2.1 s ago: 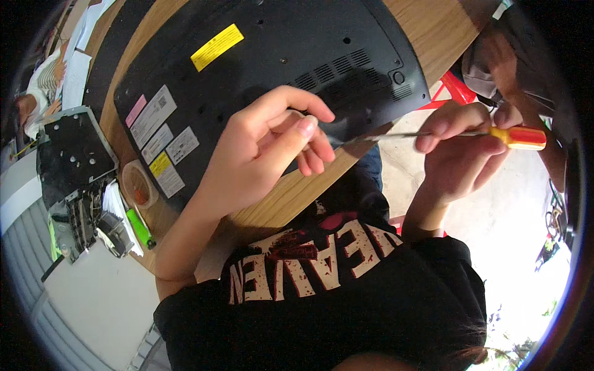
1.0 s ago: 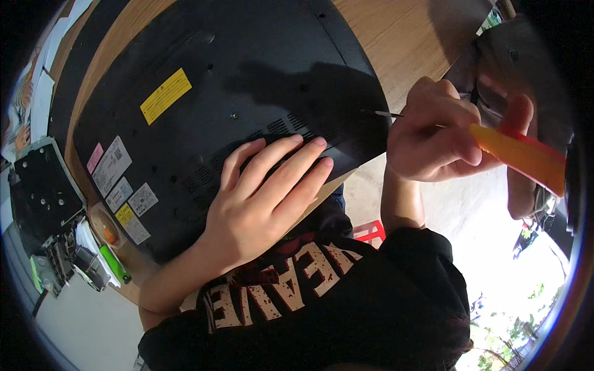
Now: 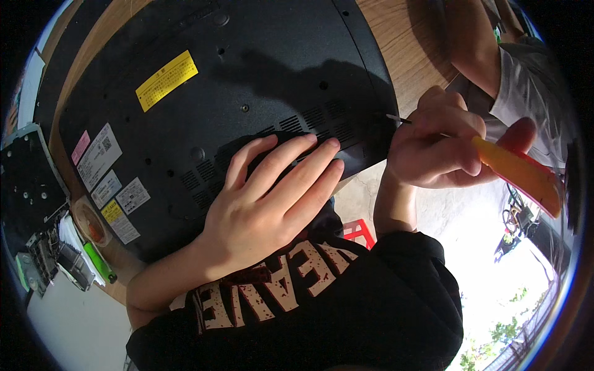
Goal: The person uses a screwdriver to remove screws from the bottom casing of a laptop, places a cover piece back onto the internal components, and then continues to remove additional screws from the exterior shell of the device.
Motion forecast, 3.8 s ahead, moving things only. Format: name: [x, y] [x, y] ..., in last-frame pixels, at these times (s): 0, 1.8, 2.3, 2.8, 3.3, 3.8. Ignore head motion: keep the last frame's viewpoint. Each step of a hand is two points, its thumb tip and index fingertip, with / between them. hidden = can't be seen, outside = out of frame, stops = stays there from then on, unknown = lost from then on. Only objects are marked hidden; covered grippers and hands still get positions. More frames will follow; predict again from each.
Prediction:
yellow and red screwdriver: [479, 144] [476, 166] [457, 145] [475, 153] [472, 153] [415, 145]
left hand: [313, 198]/[332, 169] [425, 118]/[421, 106] [444, 119]/[445, 101] [455, 111]/[445, 80] [467, 141]/[452, 115] [461, 133]/[454, 115]

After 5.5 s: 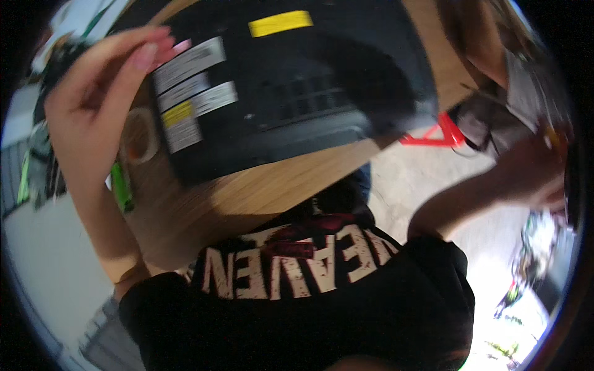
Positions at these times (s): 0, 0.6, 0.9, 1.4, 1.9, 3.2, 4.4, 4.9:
yellow and red screwdriver: [548, 134] [498, 79] [499, 98] [482, 137] [472, 143] [479, 140] [461, 60] [439, 47]
small black screw: hidden hidden hidden [314, 118] [317, 123] [348, 89] [370, 77] [363, 82]
left hand: [142, 60]/[160, 37] [141, 143]/[137, 137] [143, 134]/[139, 128] [271, 119]/[279, 128] [302, 119]/[299, 129] [276, 106]/[287, 101] [340, 158]/[353, 138] [342, 158]/[354, 139]

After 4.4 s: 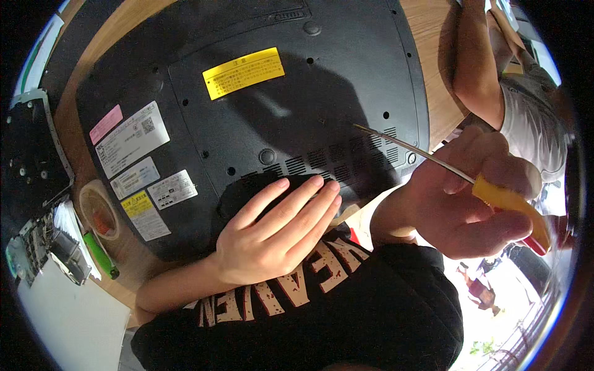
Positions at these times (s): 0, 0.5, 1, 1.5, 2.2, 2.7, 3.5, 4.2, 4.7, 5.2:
yellow and red screwdriver: [477, 185] [459, 163] [464, 166] [460, 162] [440, 157] [455, 158] [390, 136] [435, 173] [391, 212] [388, 208]
small black screw: [352, 124] [342, 130] [335, 128] [335, 128] [328, 125] [328, 125] [328, 125] [328, 125] [323, 93] [322, 91]
left hand: [316, 224]/[330, 202] [318, 229]/[331, 205] [319, 230]/[331, 206] [318, 230]/[331, 206] [313, 229]/[326, 205] [322, 148]/[333, 123] [375, 126]/[383, 98] [304, 104]/[311, 89] [312, 107]/[319, 94] [306, 102]/[311, 91]
right hand: [521, 242]/[510, 177] [521, 231]/[485, 153] [526, 226]/[486, 152] [524, 226]/[476, 150] [493, 211]/[472, 147] unknown

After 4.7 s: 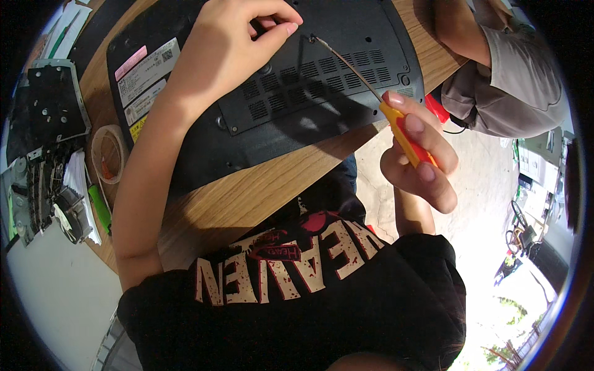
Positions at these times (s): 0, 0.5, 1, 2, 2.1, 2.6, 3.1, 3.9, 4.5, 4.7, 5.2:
yellow and red screwdriver: [385, 107] [383, 111] [386, 111] [412, 84] [412, 84] [409, 70] [405, 58] [393, 14] outside outside [338, 13]
small black screw: [313, 38] [313, 40] [315, 41] [314, 44] [314, 44] [309, 44] [316, 42] [322, 35] [325, 33] [321, 33] [319, 33]
left hand: [294, 26]/[300, 18] [292, 29]/[295, 21] [309, 42]/[305, 37] [309, 48]/[311, 38] [310, 47]/[310, 37] [300, 38]/[296, 31] [304, 41]/[304, 32] [303, 22]/[310, 13] [341, 6]/outside [338, 4]/outside [340, 1]/outside
right hand: [395, 150]/[414, 155] [384, 150]/[409, 160] [380, 136]/[417, 161] [427, 106]/[473, 109] [429, 106]/[476, 108] [432, 95]/[485, 87] [430, 78]/[484, 62] [427, 17]/outside unknown

